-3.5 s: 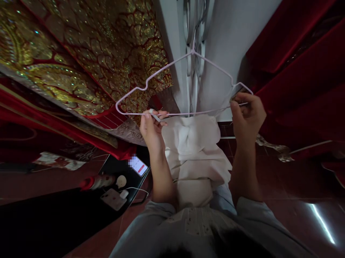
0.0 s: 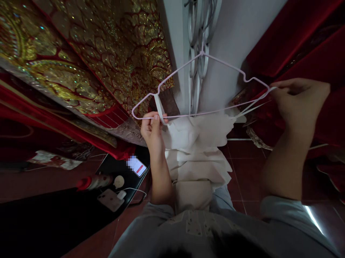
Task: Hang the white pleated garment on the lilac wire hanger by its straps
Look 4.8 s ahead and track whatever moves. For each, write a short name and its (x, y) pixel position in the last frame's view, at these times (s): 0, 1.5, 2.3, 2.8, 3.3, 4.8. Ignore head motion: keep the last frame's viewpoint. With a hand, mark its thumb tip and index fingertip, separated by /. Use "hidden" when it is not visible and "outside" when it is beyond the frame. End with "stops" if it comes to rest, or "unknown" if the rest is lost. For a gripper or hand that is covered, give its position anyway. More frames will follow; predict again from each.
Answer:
lilac wire hanger: (202, 89) (198, 89) (194, 89) (194, 90) (198, 89) (200, 89)
left hand: (158, 112)/(158, 116) (165, 117)/(167, 121) (154, 112)/(159, 117) (155, 115)/(159, 119) (158, 114)/(161, 119) (140, 106)/(141, 106)
right hand: (271, 94)/(267, 85) (200, 122)/(198, 112) (204, 125)/(203, 114) (232, 88)/(231, 96) (279, 103)/(270, 106) (210, 124)/(209, 116)

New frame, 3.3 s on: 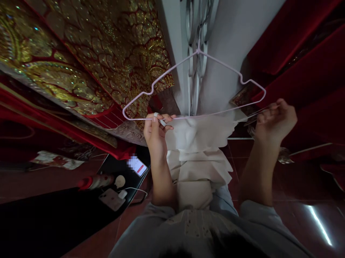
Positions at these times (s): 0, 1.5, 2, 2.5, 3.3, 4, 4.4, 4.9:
left hand: (156, 115)/(160, 119) (138, 107)/(140, 106) (140, 109)/(145, 113) (143, 112)/(147, 116) (161, 118)/(166, 121) (145, 109)/(155, 120) (143, 110)/(151, 119) (144, 108)/(152, 117)
right hand: (280, 102)/(272, 105) (210, 123)/(208, 115) (272, 96)/(277, 95) (253, 94)/(266, 83) (194, 127)/(192, 118) (214, 118)/(216, 106) (233, 96)/(232, 93) (225, 118)/(230, 106)

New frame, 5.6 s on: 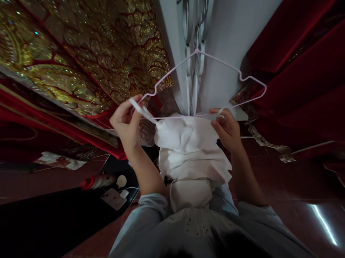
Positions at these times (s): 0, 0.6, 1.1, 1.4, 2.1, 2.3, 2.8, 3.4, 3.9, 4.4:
lilac wire hanger: (198, 88) (200, 86) (195, 87) (195, 88) (195, 89) (197, 88) (193, 88) (191, 90) (193, 89) (197, 88)
left hand: (141, 104)/(136, 98) (147, 112)/(153, 115) (142, 110)/(148, 116) (143, 111)/(149, 117) (147, 114)/(155, 119) (154, 116)/(166, 122) (135, 116)/(140, 115) (146, 116)/(156, 121) (148, 115)/(159, 120) (150, 115)/(159, 120)
right hand: (211, 121)/(209, 112) (229, 115)/(225, 104) (258, 91)/(263, 84) (231, 98)/(237, 87) (194, 133)/(193, 115) (193, 129)/(193, 117) (193, 131)/(192, 119) (228, 102)/(228, 99) (246, 93)/(254, 79) (259, 106)/(263, 95)

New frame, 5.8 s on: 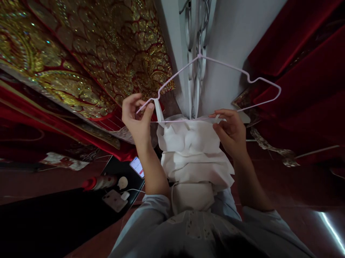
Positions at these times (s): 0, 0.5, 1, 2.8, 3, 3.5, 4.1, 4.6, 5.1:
lilac wire hanger: (204, 92) (197, 90) (197, 91) (193, 91) (194, 91) (192, 92) (194, 93) (205, 92) (204, 93)
left hand: (153, 103)/(140, 98) (139, 110)/(141, 112) (142, 111)/(142, 113) (149, 114)/(157, 123) (149, 113)/(157, 124) (147, 112)/(154, 123) (151, 115)/(158, 125) (135, 125)/(132, 121) (145, 99)/(147, 105)
right hand: (212, 125)/(214, 114) (266, 108)/(290, 99) (231, 97)/(259, 68) (236, 113)/(233, 106) (226, 107)/(227, 109) (239, 108)/(234, 103) (227, 118)/(224, 111) (224, 113)/(226, 99) (218, 117)/(220, 104)

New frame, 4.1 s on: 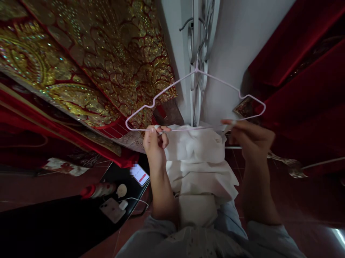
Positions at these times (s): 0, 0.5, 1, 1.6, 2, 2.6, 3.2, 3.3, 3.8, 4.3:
lilac wire hanger: (196, 103) (207, 102) (206, 103) (198, 100) (198, 102) (201, 100) (199, 99) (199, 101) (198, 101) (195, 102)
left hand: (153, 124)/(160, 133) (138, 133)/(134, 129) (148, 108)/(149, 114) (147, 125)/(153, 129) (146, 122)/(153, 129) (168, 128)/(172, 131) (136, 125)/(136, 119) (145, 122)/(145, 118) (120, 119)/(129, 112) (157, 122)/(163, 132)
right hand: (229, 128)/(226, 121) (226, 123)/(227, 109) (220, 127)/(221, 114) (279, 111)/(286, 104) (225, 110)/(235, 99) (199, 138)/(200, 127) (200, 137)/(200, 126) stops

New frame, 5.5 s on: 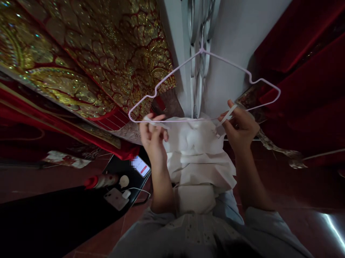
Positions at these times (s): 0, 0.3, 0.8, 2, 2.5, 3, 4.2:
lilac wire hanger: (204, 90) (206, 89) (205, 90) (196, 90) (198, 91) (199, 89) (200, 88)
left hand: (156, 122)/(153, 118) (134, 117)/(127, 112) (155, 103)/(151, 107) (146, 111)/(152, 117) (149, 114)/(153, 121) (150, 114)/(157, 121) (145, 117)/(152, 123)
right hand: (219, 117)/(222, 105) (219, 121)/(225, 105) (214, 127)/(220, 116) (205, 131)/(211, 120) (244, 100)/(256, 91) (207, 130)/(206, 115) (233, 112)/(236, 103)

